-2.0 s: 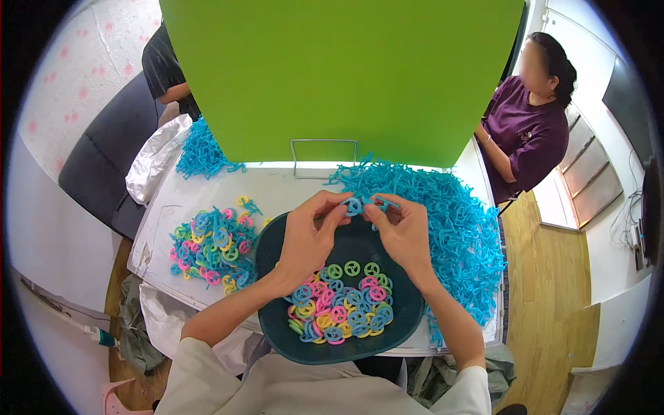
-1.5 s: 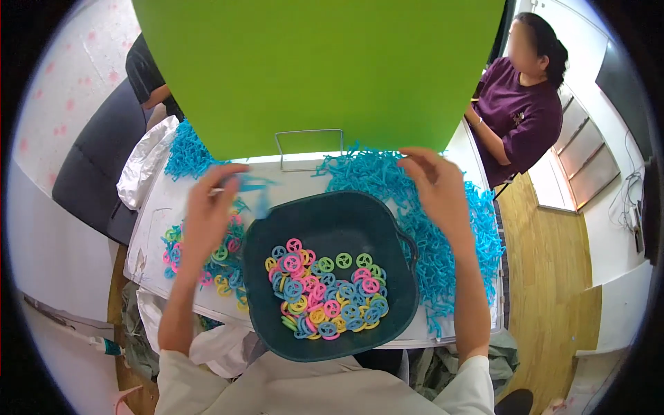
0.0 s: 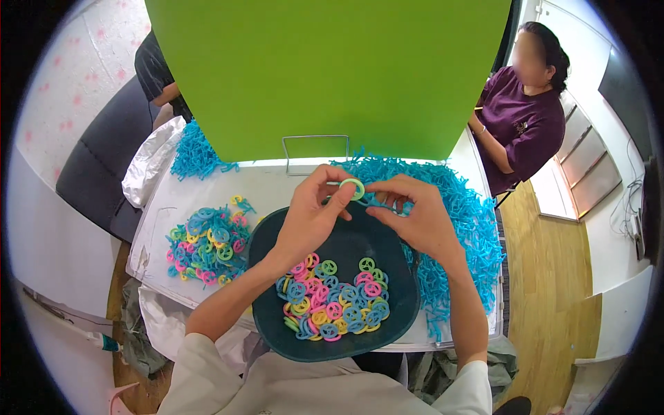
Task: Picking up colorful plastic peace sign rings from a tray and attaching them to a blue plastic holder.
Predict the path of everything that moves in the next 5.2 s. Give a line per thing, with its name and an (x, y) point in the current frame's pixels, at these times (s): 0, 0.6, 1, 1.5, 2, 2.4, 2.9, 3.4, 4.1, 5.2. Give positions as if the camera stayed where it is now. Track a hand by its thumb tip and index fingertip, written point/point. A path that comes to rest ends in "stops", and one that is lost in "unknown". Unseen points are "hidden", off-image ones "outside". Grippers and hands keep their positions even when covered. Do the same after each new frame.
green peace sign ring: (352, 189) (345, 198) (343, 199) (350, 198) (349, 196) (346, 197) (358, 195) hidden hidden (356, 222)
green peace sign ring: (329, 268) (329, 268) (329, 268) (329, 268) (329, 268) (329, 268) (329, 268) (332, 244) (338, 201) (343, 193)
blue plastic holder: (371, 203) (364, 207) (364, 207) (372, 196) (371, 196) (367, 194) (372, 183) (383, 189) (373, 201) (363, 202)
left hand: (353, 185)/(351, 183) (345, 194)/(343, 195) (345, 197)/(341, 198) (341, 194)/(353, 187) (341, 194)/(350, 188) (339, 192)/(346, 191) (346, 201)/(352, 187) (333, 271)/(336, 260) (340, 198)/(338, 197) (336, 189)/(342, 182)
right hand: (376, 212)/(375, 192) (367, 211)/(366, 201) (365, 213)/(363, 202) (364, 200)/(366, 192) (364, 196)/(361, 195) (364, 199)/(368, 192) (366, 191)/(369, 175) (368, 186)/(358, 175) (356, 202)/(356, 195) (359, 204)/(359, 195)

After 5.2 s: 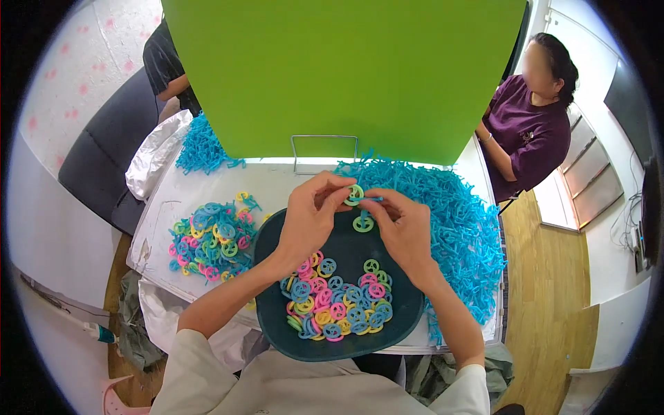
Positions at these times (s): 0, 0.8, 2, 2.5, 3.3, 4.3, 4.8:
green peace sign ring: (363, 223) (361, 221) (211, 193) stops
blue plastic holder: (371, 203) (374, 202) (254, 204) hidden hidden hidden hidden
blue peace sign ring: (327, 268) (327, 268) (327, 268) (341, 243) (363, 196) (343, 195) (347, 197)
blue plastic holder: hidden hidden hidden (413, 176) (379, 202) (365, 205) (368, 210)
left hand: (346, 189)/(351, 183) (350, 188)/(353, 178) (262, 207)/(268, 196) (341, 251)/(344, 240) (368, 198)/(372, 184) (346, 195)/(349, 196) (351, 196)/(352, 192)
right hand: (368, 205)/(368, 196) (373, 195)/(374, 190) (435, 224)/(432, 218) (417, 176)/(413, 169) (375, 205)/(379, 193) (370, 209)/(368, 197) (380, 213)/(370, 202)

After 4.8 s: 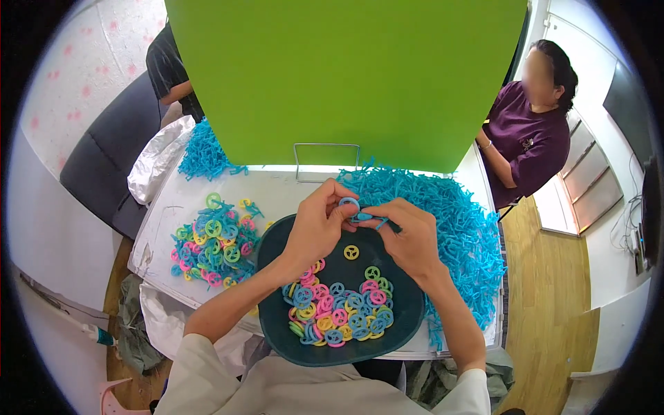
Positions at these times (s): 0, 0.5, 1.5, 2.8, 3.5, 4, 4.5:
blue peace sign ring: (349, 205) (353, 213) (357, 207) (393, 225) (379, 234) (375, 243) (389, 220)
blue plastic holder: (369, 218) (372, 209) (380, 205) (385, 200) (373, 208) (370, 217) (390, 198)
left hand: (352, 204)/(353, 200) (348, 202)/(363, 194) (351, 204)/(361, 193) (375, 294)/(382, 281) (357, 280)/(373, 271) (359, 266)/(366, 254) (364, 196)/(362, 193)
right hand: (381, 221)/(371, 210) (368, 218)/(369, 207) (375, 207)/(378, 196) (379, 195)/(372, 190) (367, 208)/(362, 200) (362, 219)/(360, 212) (377, 204)/(381, 194)

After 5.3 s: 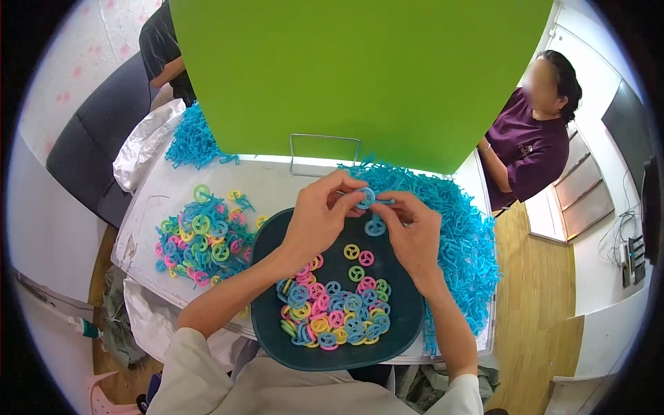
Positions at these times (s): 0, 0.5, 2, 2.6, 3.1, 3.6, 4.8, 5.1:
yellow peace sign ring: (352, 251) (352, 251) (353, 253) (371, 190) (373, 192) (364, 198) (376, 203) (373, 202)
blue plastic holder: hidden hidden hidden (404, 186) (393, 196) (387, 208) (385, 228) (393, 213)
left hand: (360, 194)/(362, 191) (361, 195)/(364, 188) (343, 261)/(357, 247) (370, 186)/(372, 180) (372, 189)/(373, 187) (363, 194)/(364, 193) (370, 200)/(378, 191) (371, 199)/(376, 193)
right hand: (378, 208)/(381, 195) (377, 202)/(379, 203) (431, 222)/(433, 218) (419, 185)/(411, 177) (383, 206)/(383, 194) (378, 207)/(374, 206) (384, 214)/(380, 217) (383, 217)/(385, 204)

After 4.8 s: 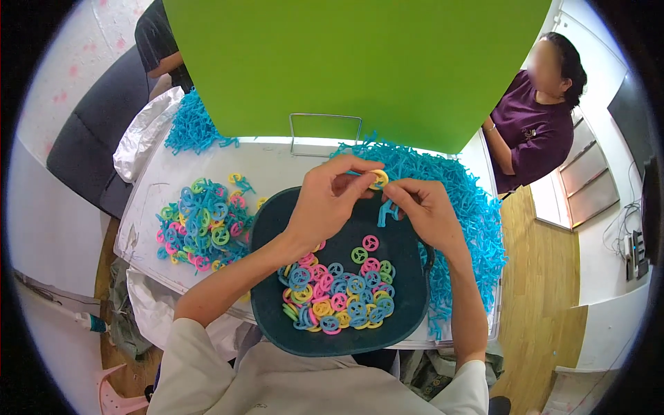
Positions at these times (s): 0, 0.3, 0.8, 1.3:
blue plastic holder: (388, 206) (396, 191) (392, 192) (384, 200)
right hand: (386, 192)/(382, 195) (385, 195)/(388, 181) (389, 191)/(390, 178) (385, 194)/(386, 186)

